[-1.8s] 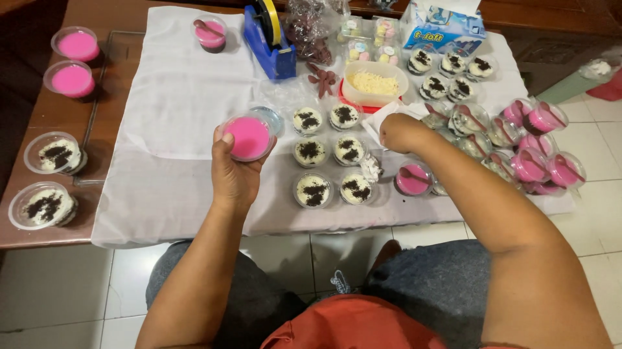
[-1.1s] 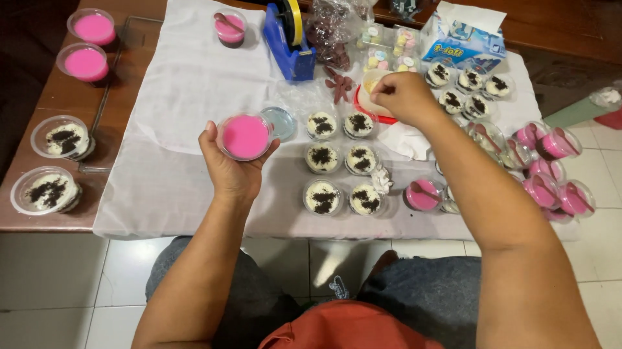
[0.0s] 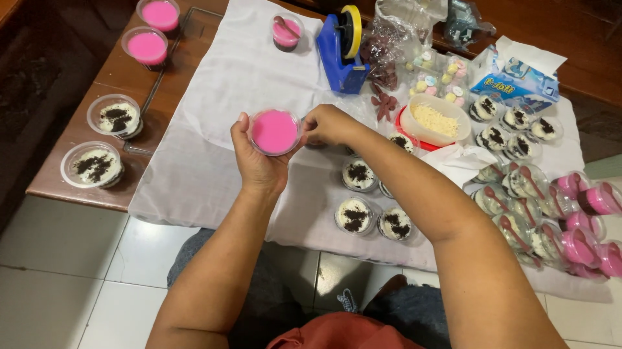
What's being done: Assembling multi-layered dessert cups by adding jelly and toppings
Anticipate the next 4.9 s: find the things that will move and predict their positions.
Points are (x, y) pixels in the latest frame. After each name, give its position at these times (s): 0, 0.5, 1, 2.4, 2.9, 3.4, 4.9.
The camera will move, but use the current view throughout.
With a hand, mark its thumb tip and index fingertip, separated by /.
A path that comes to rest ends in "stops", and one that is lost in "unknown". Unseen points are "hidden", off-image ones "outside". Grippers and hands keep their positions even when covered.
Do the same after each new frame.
pink jelly cup: (275, 133) (278, 134) (278, 135) (318, 136) (333, 153) (341, 153) (323, 139)
clear plastic lid: hidden hidden hidden (319, 133) (333, 150) (341, 151) (323, 137)
left hand: (239, 108)/(264, 115) (241, 111)/(267, 116) (243, 111)/(268, 117) (317, 142)/(304, 110) (322, 134)/(317, 139) (333, 143)/(329, 135) (306, 122)/(311, 117)
right hand: (304, 144)/(306, 141) (308, 141)/(307, 139) (311, 141)/(311, 142) (337, 115)/(323, 129) (344, 128)/(337, 136) (363, 129)/(355, 136) (342, 139)/(343, 128)

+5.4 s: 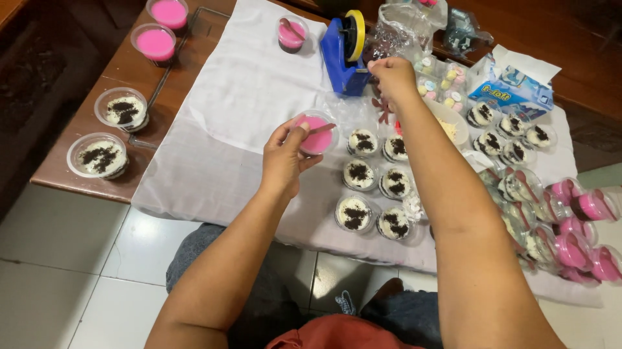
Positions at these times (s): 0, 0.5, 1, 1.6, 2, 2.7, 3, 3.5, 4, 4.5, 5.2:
pink jelly cup: (315, 136) (313, 134) (315, 135) (317, 136) (315, 136) (305, 125) (305, 125) (298, 121) (278, 126) (268, 30) (288, 44)
clear plastic lid: (315, 134) (314, 133) (314, 134) (317, 134) (315, 134) (306, 120) (306, 120) (300, 115) (281, 123) (284, 87) (289, 40)
small brown plastic spoon: (321, 129) (320, 130) (320, 131) (323, 131) (321, 130) hidden hidden hidden (288, 119) (288, 84) (289, 39)
cream and cookie crumb cup: (122, 111) (122, 111) (122, 111) (122, 111) (122, 111) (122, 111) (122, 111) (122, 111) (122, 111) (122, 111) (111, 116)
piece of clear tape: hidden hidden hidden hidden (364, 82) (317, 118) (315, 117) (304, 118) hidden hidden hidden
left hand: (303, 128)/(303, 118) (301, 125)/(302, 117) (307, 125)/(302, 118) (309, 127)/(305, 119) (307, 127)/(303, 119) (306, 124)/(291, 106) (309, 124)/(290, 105) (303, 122)/(283, 104) (266, 116)/(258, 107) (241, 132)/(241, 114) (139, 128)/(154, 108)
right hand: (373, 65)/(372, 69) (364, 62)/(365, 68) (361, 73)/(363, 76) (365, 78)/(365, 81) (366, 87)/(365, 90) (322, 112)/(323, 120) (318, 115)/(320, 122) (303, 114)/(321, 135) (282, 154)/(257, 90) (241, 32)/(251, 9) (130, 139)/(79, 79)

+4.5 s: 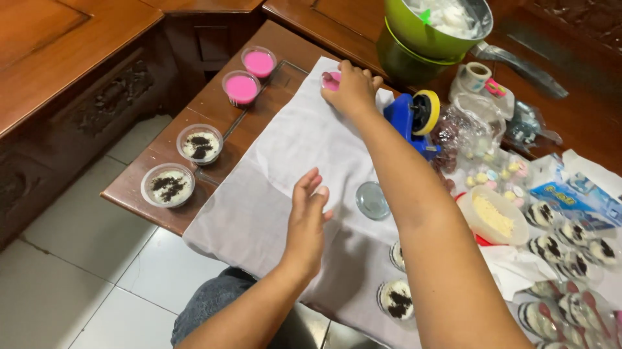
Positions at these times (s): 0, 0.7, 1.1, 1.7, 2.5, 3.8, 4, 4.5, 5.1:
pink jelly cup: (348, 89) (363, 103) stops
clear plastic lid: (352, 142) (364, 100) stops
small brown plastic spoon: (357, 141) (365, 99) stops
cream and cookie crumb cup: (200, 145) (197, 144) (222, 134) (391, 230) (413, 232) (499, 216) (498, 216) (490, 211) (486, 212)
left hand: (321, 193)/(319, 171) (236, 174)/(250, 157) (242, 173)/(251, 157) (372, 195)/(389, 204) (404, 197)/(414, 210) (499, 178)/(498, 195) (495, 178)/(496, 194) (482, 181)/(490, 190) (483, 178)/(483, 194)
right hand: (325, 89)/(340, 71) (208, 168)/(184, 110) (226, 156)/(209, 98) (411, 226)/(426, 183) (493, 220)/(491, 213) (518, 215)/(512, 208) (517, 215)/(518, 209) (539, 204)/(541, 202) (519, 216)/(518, 211)

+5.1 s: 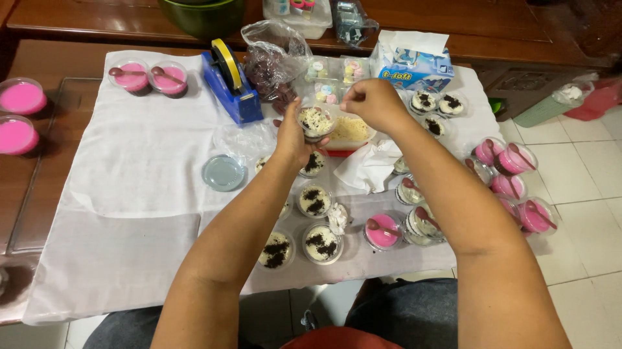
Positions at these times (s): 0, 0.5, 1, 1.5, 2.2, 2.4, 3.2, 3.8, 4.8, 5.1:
cream and cookie crumb cup: (316, 123) (317, 126) (186, 165) (135, 193) (134, 194) (136, 194) (164, 199) (210, 207) (235, 211) (238, 210)
clear plastic lid: hidden hidden hidden hidden hidden hidden (230, 178) (259, 209) (242, 204) (238, 207)
left hand: (295, 94)/(314, 107) (303, 96)/(317, 108) (148, 134)/(187, 139) (85, 177)/(127, 172) (86, 179)/(126, 171) (88, 178)/(128, 172) (121, 183)/(157, 181) (178, 186)/(212, 186) (198, 203)/(229, 185) (234, 217)/(224, 186)
right hand: (346, 111)/(345, 106) (338, 109)/(338, 101) (351, 126)/(342, 121) (205, 180)/(208, 176) (205, 174)/(205, 170) (204, 173)/(203, 171) (237, 172)/(237, 162) (271, 204)/(275, 195) (258, 208)/(264, 190) (254, 203)/(255, 192)

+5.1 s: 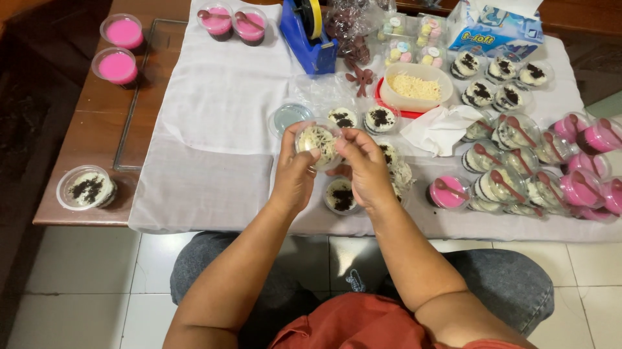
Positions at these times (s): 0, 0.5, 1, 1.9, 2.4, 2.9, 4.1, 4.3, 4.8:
cream and cookie crumb cup: (319, 145) (331, 159) (343, 165) (328, 151) (289, 124) (282, 118) (214, 100) (209, 100) (223, 101)
clear plastic lid: (320, 142) (331, 156) (343, 162) (328, 149) (289, 122) (282, 116) (213, 98) (209, 98) (222, 99)
crumpled white tissue: (438, 129) (438, 129) (438, 129) (425, 129) hidden hidden (422, 121) stops
left hand: (316, 150)/(308, 122) (321, 145)/(319, 140) (332, 150)/(331, 143) (312, 136)/(312, 133) (274, 122)/(272, 119) (266, 116)/(266, 110) (196, 100)/(192, 94) (191, 102)/(189, 95) (205, 101)/(203, 94)
right hand: (336, 138)/(334, 131) (353, 132)/(337, 135) (346, 142)/(341, 150) (435, 135)/(425, 133) (361, 81)/(369, 77) (368, 73)/(373, 69) (267, 108)/(265, 100) (264, 114)/(263, 108) (288, 112)/(279, 105)

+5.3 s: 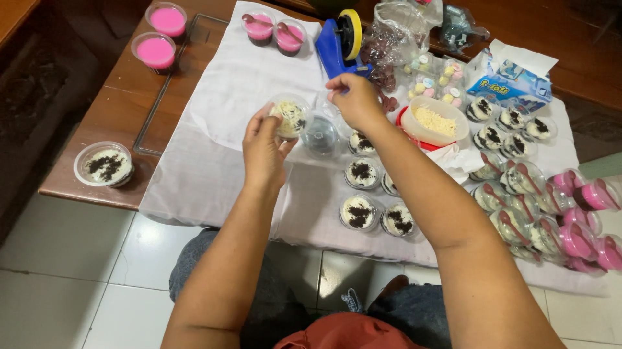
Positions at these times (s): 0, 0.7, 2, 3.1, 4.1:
cream and cookie crumb cup: (290, 118) (305, 128) (304, 123) (306, 123) (301, 120)
clear plastic lid: (290, 116) (305, 126) (304, 121) (306, 121) (301, 118)
piece of clear tape: hidden hidden hidden (358, 81) (312, 115)
left hand: (278, 115)/(271, 103) (301, 128)/(293, 115) (295, 118)/(290, 111) (299, 115)/(290, 110) (301, 118)/(285, 107)
right hand: (333, 98)/(327, 90) (317, 91)/(307, 72) (360, 57)/(363, 63) (361, 83)/(360, 85) (321, 116)/(320, 121)

